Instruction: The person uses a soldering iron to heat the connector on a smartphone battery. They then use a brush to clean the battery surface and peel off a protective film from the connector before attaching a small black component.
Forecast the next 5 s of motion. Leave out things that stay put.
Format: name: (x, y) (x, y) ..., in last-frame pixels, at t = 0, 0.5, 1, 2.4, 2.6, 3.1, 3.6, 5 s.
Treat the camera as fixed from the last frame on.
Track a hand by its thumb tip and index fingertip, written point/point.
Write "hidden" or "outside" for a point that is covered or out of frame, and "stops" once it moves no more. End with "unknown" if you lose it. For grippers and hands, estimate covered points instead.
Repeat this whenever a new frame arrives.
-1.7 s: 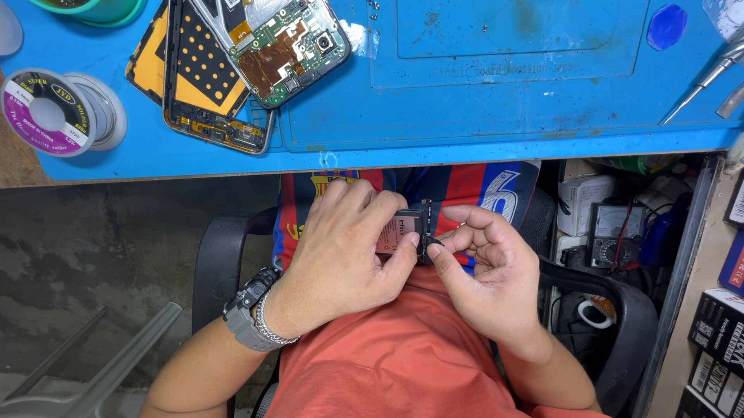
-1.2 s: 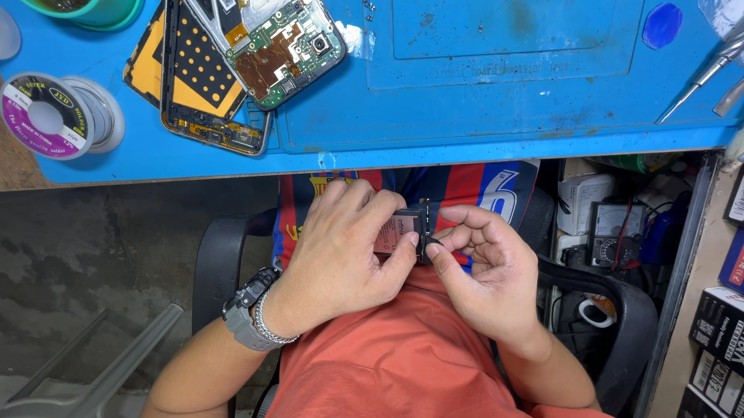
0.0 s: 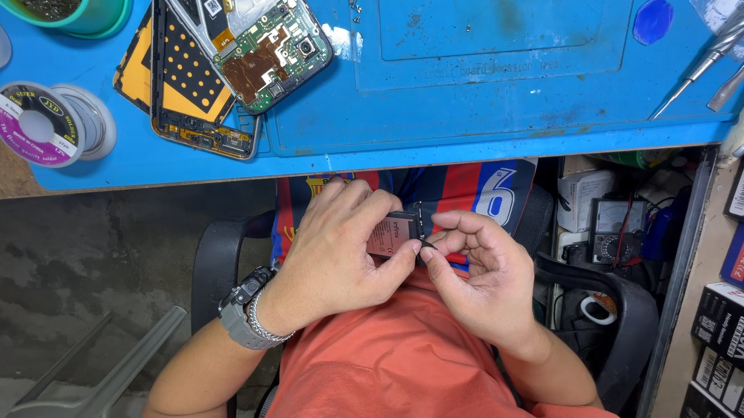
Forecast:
phone battery with connector board: (388, 235) (387, 235) (383, 232) (379, 223) (391, 219) (389, 221) (399, 227) (408, 232)
small black tape piece: (428, 245) (425, 245) (422, 244) (435, 247) (432, 242) (442, 220) (448, 221) (443, 237)
left hand: (413, 246)/(394, 216) (412, 245)/(394, 217) (407, 244)/(389, 216) (401, 233)/(379, 207) (403, 229)/(389, 211) (406, 231)/(388, 215) (406, 235)/(395, 220) (417, 241)/(396, 230)
right hand: (426, 250)/(437, 219) (425, 252)/(436, 219) (423, 253)/(439, 218) (424, 275)/(428, 233) (430, 257)/(435, 222) (429, 235)/(428, 212) (431, 237)/(430, 212) (454, 243)/(437, 218)

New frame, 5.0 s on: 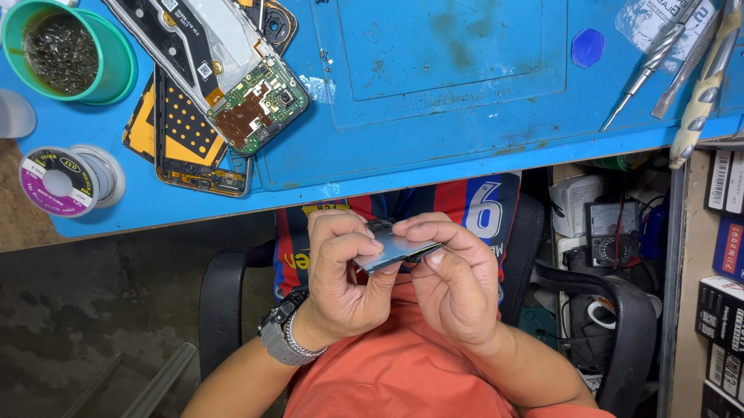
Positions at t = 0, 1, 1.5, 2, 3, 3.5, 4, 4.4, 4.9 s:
phone battery with connector board: (389, 250) (384, 246) (374, 239) (375, 246) (417, 270) (420, 286) (422, 273) (423, 278) (418, 279)
small black tape piece: (424, 252) (424, 245) (424, 248) (425, 257) (392, 260) (401, 287) (388, 292) (402, 293) (392, 284)
left hand: (395, 257)/(376, 249) (392, 253)/(373, 242) (408, 254)/(368, 230) (404, 258)/(368, 243) (392, 282)/(389, 252) (396, 289)/(391, 289) (385, 297)/(379, 298) (397, 293)/(386, 299) (387, 281)/(382, 288)
right hand: (434, 257)/(417, 235) (427, 255)/(415, 239) (437, 251)/(439, 245) (436, 261)/(440, 258) (405, 282)/(408, 271) (415, 289)/(408, 277) (427, 280)/(424, 271) (412, 285)/(407, 276) (405, 286)/(403, 278)

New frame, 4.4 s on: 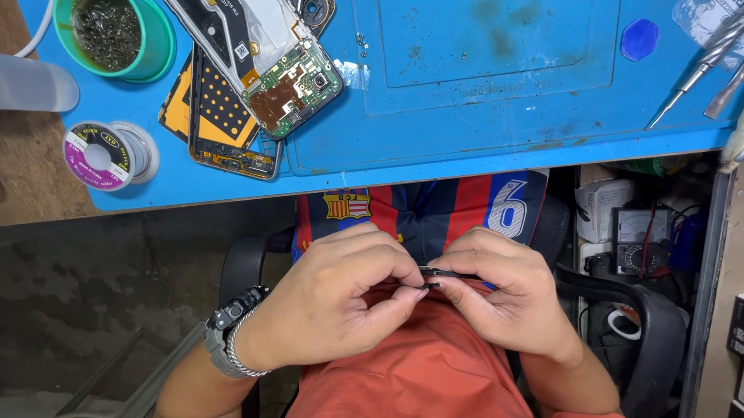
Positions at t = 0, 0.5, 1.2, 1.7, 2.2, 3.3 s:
small black tape piece: (428, 286) (418, 276) (419, 275) (420, 273) (422, 271) (403, 267)
left hand: (422, 285)/(411, 290) (412, 273)/(407, 280) (418, 275)/(410, 279) (420, 273)/(415, 276) (420, 269)/(413, 274) (419, 276)/(431, 243)

